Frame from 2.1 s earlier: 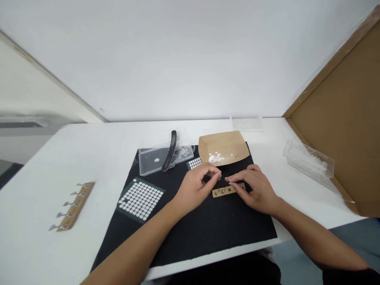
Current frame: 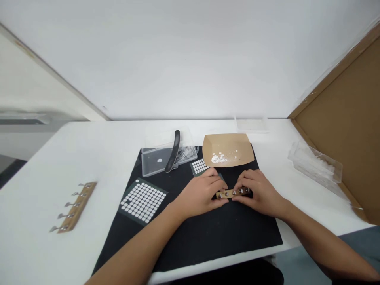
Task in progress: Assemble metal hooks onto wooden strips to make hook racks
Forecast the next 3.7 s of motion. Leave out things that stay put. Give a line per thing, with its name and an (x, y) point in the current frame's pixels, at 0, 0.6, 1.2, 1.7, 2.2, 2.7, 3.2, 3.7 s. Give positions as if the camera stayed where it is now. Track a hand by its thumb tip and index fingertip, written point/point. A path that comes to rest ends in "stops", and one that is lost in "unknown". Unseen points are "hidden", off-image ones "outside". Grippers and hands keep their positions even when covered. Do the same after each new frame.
small metal hook with white dot: hidden (241, 190) (243, 183) (238, 197) (237, 196) (236, 194) (233, 190) (231, 194)
left hand: (227, 199)/(225, 191) (227, 199)/(226, 191) (226, 199)/(225, 190) (235, 201)/(242, 197) (235, 196)/(238, 196) (232, 193)/(239, 193) (229, 188)/(233, 189) (228, 195)/(229, 199)
right hand: (234, 198)/(237, 192) (239, 191)/(243, 192) (241, 183)/(244, 185) (237, 199)/(238, 201) (238, 205)/(237, 200) (240, 195)/(239, 193) (235, 193)/(235, 191) (234, 196)/(235, 198)

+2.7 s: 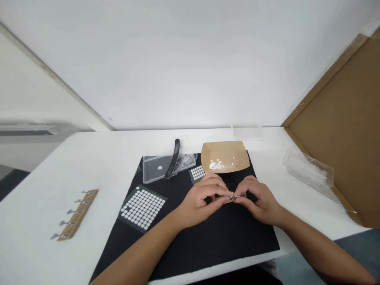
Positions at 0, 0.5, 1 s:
left hand: (228, 197)/(234, 197) (226, 193)/(230, 193) (224, 200)/(225, 203)

